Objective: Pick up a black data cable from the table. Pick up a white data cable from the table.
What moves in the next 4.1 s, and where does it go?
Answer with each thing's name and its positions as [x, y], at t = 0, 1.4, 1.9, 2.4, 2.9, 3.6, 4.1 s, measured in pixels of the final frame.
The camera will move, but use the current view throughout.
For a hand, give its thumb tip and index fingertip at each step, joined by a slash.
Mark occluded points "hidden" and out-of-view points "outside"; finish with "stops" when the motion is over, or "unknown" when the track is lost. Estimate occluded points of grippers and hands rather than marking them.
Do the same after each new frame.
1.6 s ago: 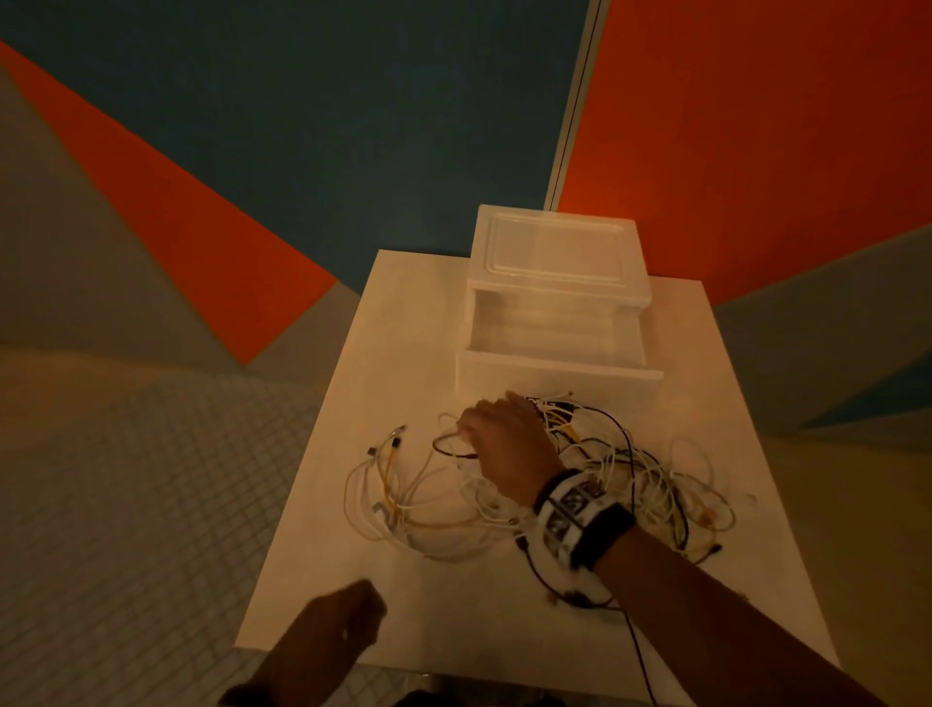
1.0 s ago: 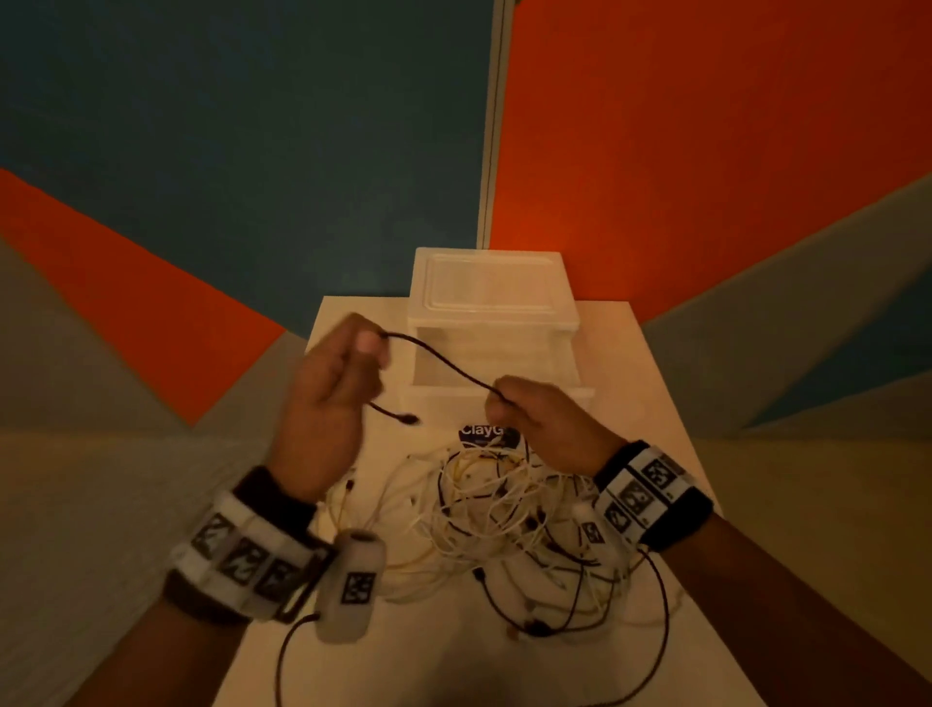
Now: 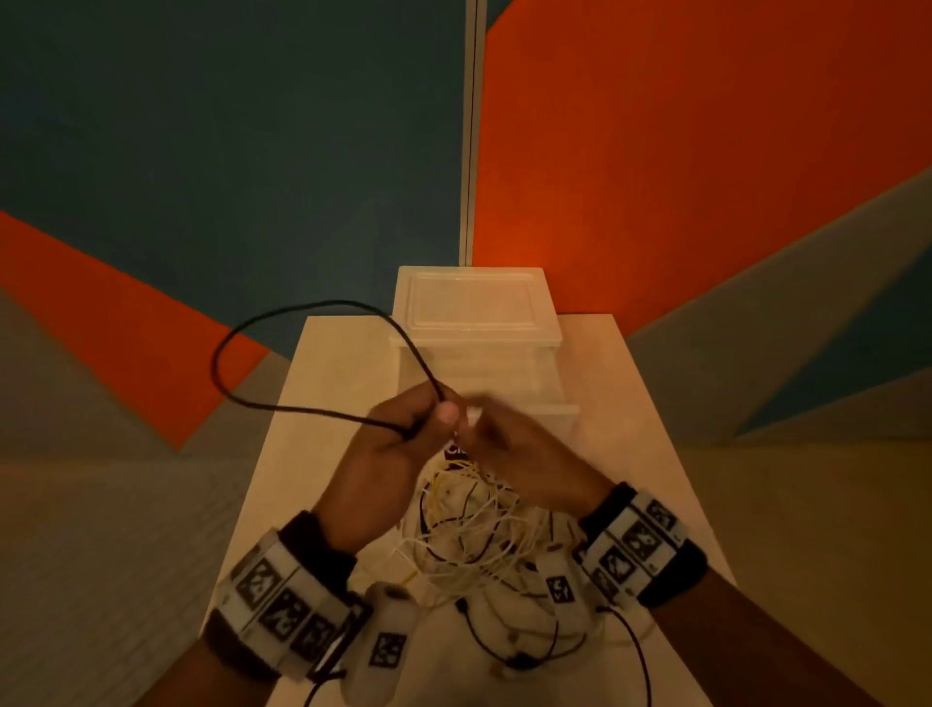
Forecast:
black data cable: [277, 311] [455, 486] [418, 545] [419, 635] [385, 676] [386, 689] [405, 634]
left hand: [454, 409]/[460, 436] [329, 602]/[336, 569] [371, 473]/[380, 498] [310, 477]/[321, 501] [314, 510]/[332, 535] [342, 537]/[371, 556] [409, 494]/[439, 469]
right hand: [457, 425]/[442, 416] [487, 488]/[472, 493] [440, 562]/[444, 585] outside outside [553, 633]/[546, 652] [457, 499]/[460, 509]

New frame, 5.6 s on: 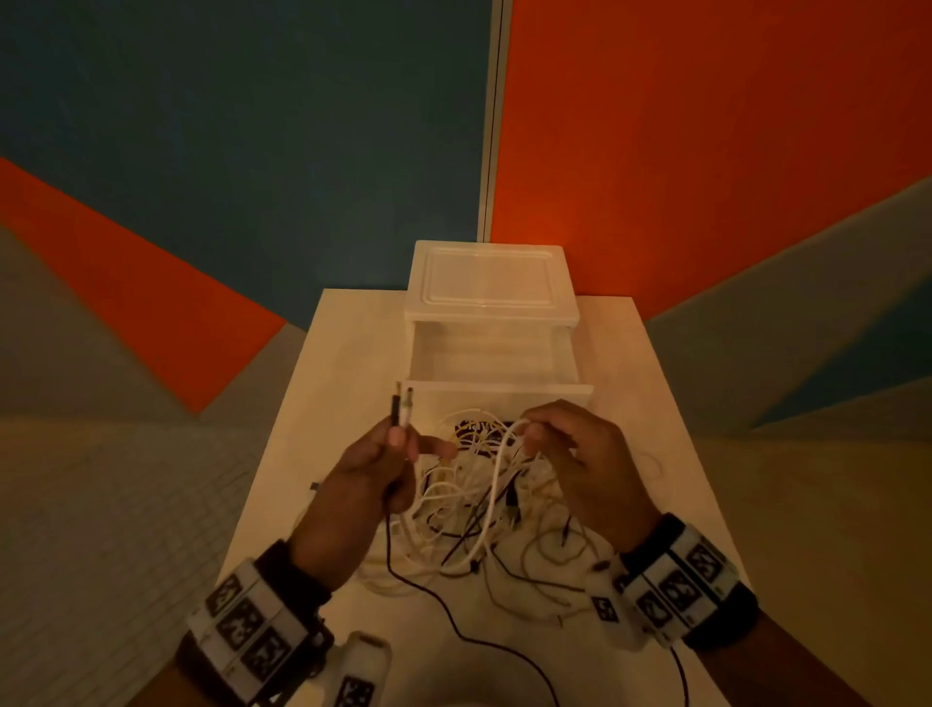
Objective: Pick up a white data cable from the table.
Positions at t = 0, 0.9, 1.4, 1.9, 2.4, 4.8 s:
black data cable: [408, 583] [466, 610] [430, 609] [392, 564] [426, 552] hidden
white data cable: [489, 510] [405, 541] [403, 570] [474, 378] [458, 455] hidden
left hand: [400, 430]/[416, 454] [450, 434]/[448, 465] [422, 457]/[421, 506] [432, 439]/[439, 475] [438, 433]/[441, 464] unknown
right hand: [530, 421]/[516, 428] [492, 504]/[495, 520] [524, 451]/[521, 464] [495, 457]/[490, 478] [468, 514]/[483, 532] unknown

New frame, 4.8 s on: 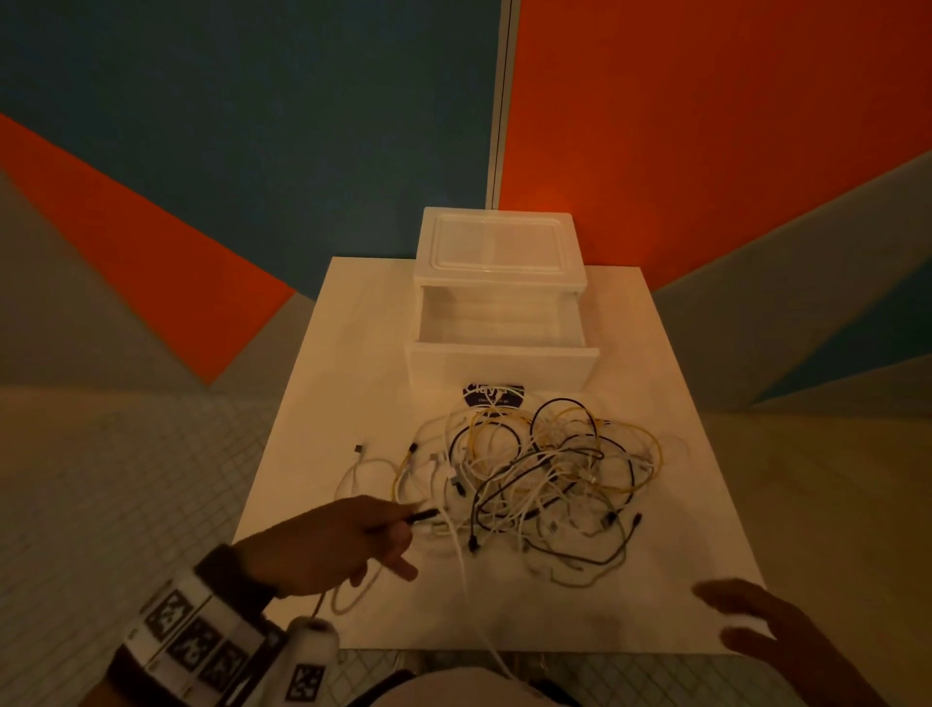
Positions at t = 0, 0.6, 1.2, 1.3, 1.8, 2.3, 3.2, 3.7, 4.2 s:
black data cable: hidden [361, 587] [440, 575] [427, 571] [395, 580] [399, 568] [424, 539] stops
white data cable: hidden [396, 577] [435, 563] [425, 553] [433, 580] [436, 575] [443, 556] [437, 547] [446, 550]
white data cable: hidden hidden hidden hidden [539, 549] [619, 425] [491, 469] [436, 454] [446, 463]

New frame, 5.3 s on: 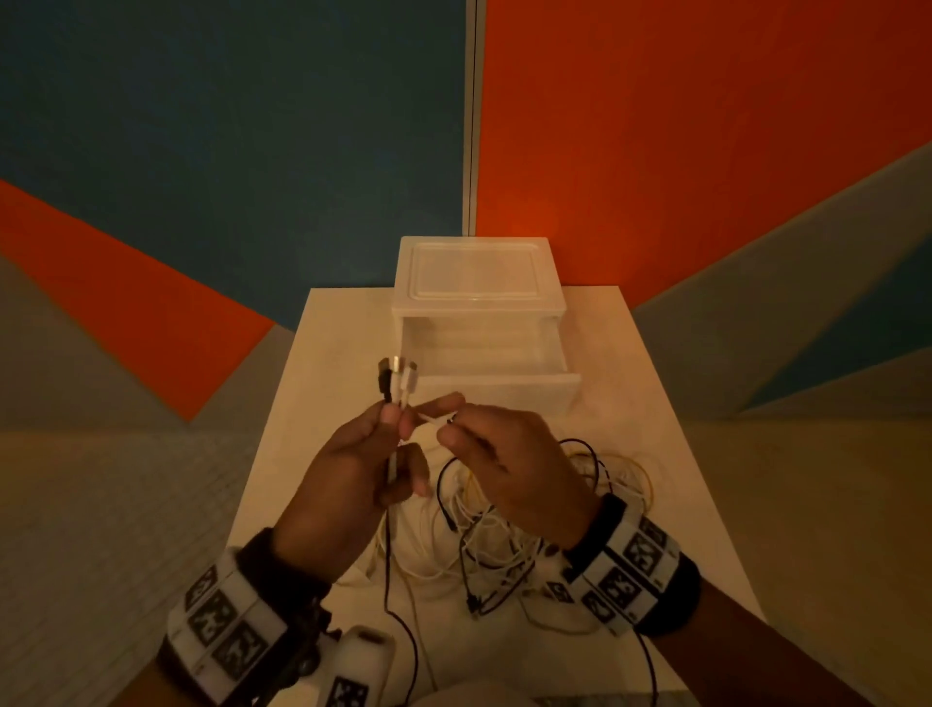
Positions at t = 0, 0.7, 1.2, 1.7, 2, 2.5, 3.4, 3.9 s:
black data cable: [387, 576] [356, 572] [311, 611] [327, 646] [362, 615] [322, 646] [322, 656] [357, 613]
white data cable: [408, 586] [385, 586] [341, 603] [352, 663] [370, 598] [362, 627] [355, 636] [370, 620]
white data cable: [434, 421] [413, 386] [364, 497] [342, 611] [373, 598] [337, 615] [383, 622] [376, 635]
white data cable: hidden hidden hidden hidden hidden hidden [475, 518] [585, 407]
left hand: [394, 408]/[407, 440] [280, 391]/[287, 411] [264, 403]/[284, 438] [313, 454]/[317, 489] [370, 469]/[376, 497] [310, 474]/[314, 505] [309, 498]/[315, 524] [334, 445]/[349, 468]
right hand: [446, 425]/[453, 450] [571, 413]/[564, 433] outside [591, 642]/[562, 579] [341, 647]/[337, 646] [518, 663]/[504, 662] [488, 534]/[479, 538] [559, 316]/[549, 302]

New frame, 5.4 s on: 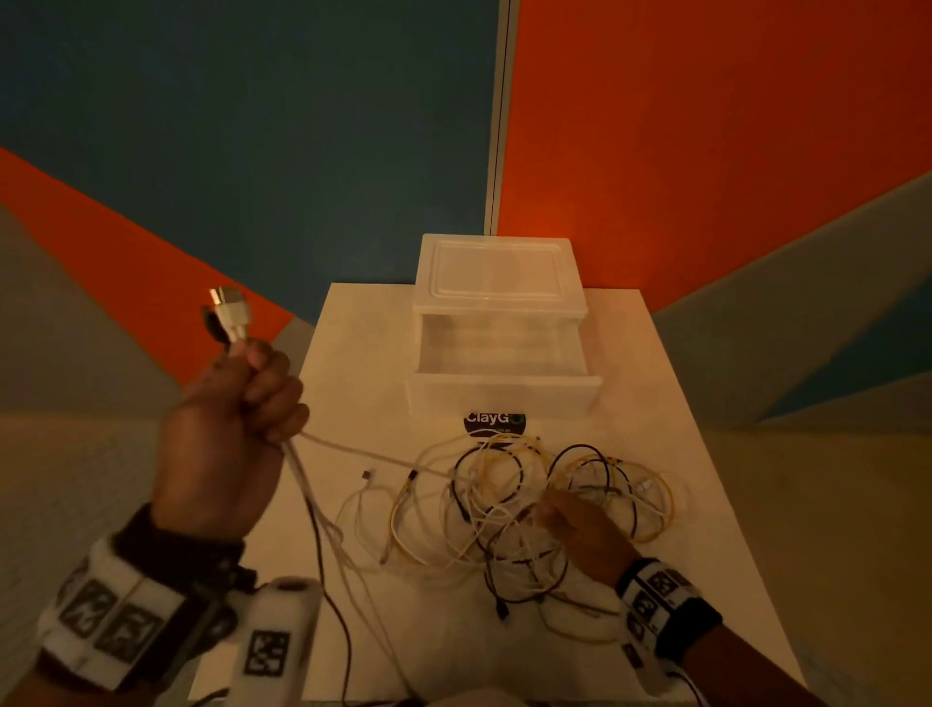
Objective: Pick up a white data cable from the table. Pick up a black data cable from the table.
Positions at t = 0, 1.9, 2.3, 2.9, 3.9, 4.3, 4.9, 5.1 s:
black data cable: [320, 561] [333, 580] [379, 596] [364, 642] [375, 574] [412, 530] [409, 538] [414, 530]
white data cable: [344, 576] [363, 576] [390, 589] [381, 641] [385, 587] [428, 536] stops
white data cable: [358, 576] [372, 572] [398, 589] [394, 619] [403, 579] [404, 538] [424, 510] [408, 524]
white data cable: [393, 461] [372, 533] [428, 571] [412, 625] [398, 556] [433, 553] [433, 557] [433, 549]
black data cable: [524, 595] [524, 595] [524, 595] [485, 591] [584, 385] [482, 469] [469, 460] [423, 413]
left hand: [258, 355]/[259, 368] [334, 403]/[344, 439] [387, 428]/[388, 466] [354, 462]/[363, 501] [364, 410]/[374, 441] [404, 387]/[432, 408] [417, 388]/[453, 385] [406, 381]/[432, 406]

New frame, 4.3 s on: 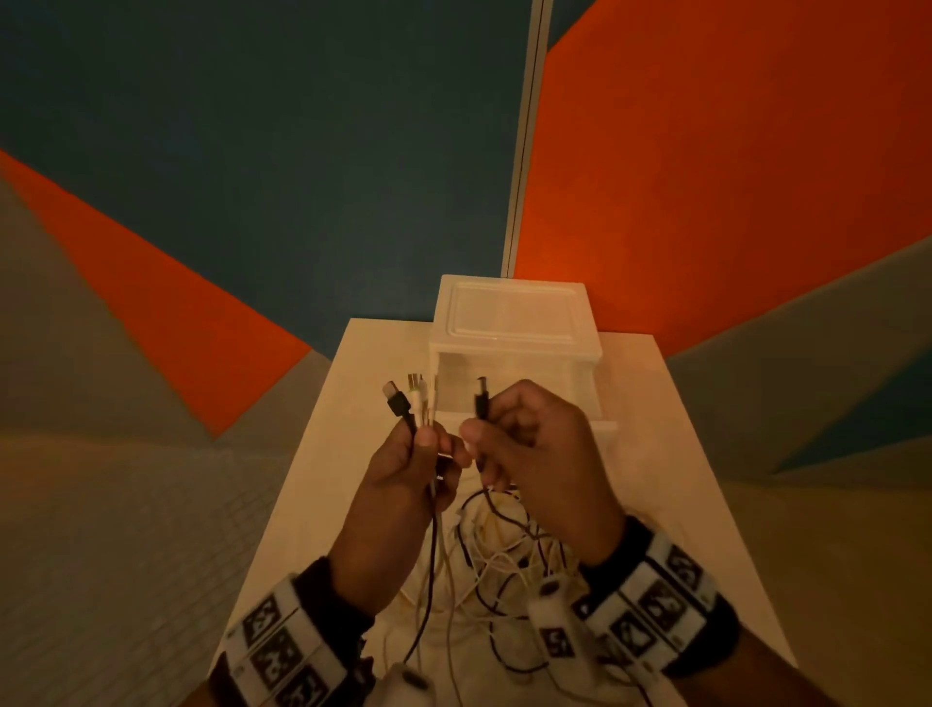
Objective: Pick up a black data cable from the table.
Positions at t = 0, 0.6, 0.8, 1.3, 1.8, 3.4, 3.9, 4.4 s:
black data cable: [431, 576] [427, 584] [432, 576] [379, 576] [413, 550] hidden [414, 634] [412, 665]
white data cable: [447, 583] [449, 584] [448, 576] [403, 612] [433, 572] hidden [420, 637] [436, 654]
white data cable: [422, 583] [443, 555] [427, 569] [400, 576] [427, 551] hidden [423, 642] [443, 660]
white data cable: [451, 601] [451, 605] [451, 597] [407, 634] [438, 602] hidden [428, 649] [451, 670]
black data cable: [502, 515] [490, 503] [446, 453] [508, 437] [476, 459] hidden [431, 648] [466, 681]
left hand: [428, 428]/[454, 450] [441, 429]/[475, 427] [430, 422]/[454, 448] [415, 424]/[427, 449] [413, 388]/[422, 407] unknown
right hand: [471, 422]/[483, 428] [434, 414]/[462, 425] [451, 443]/[441, 457] [561, 449]/[562, 478] [517, 504]/[502, 503] unknown

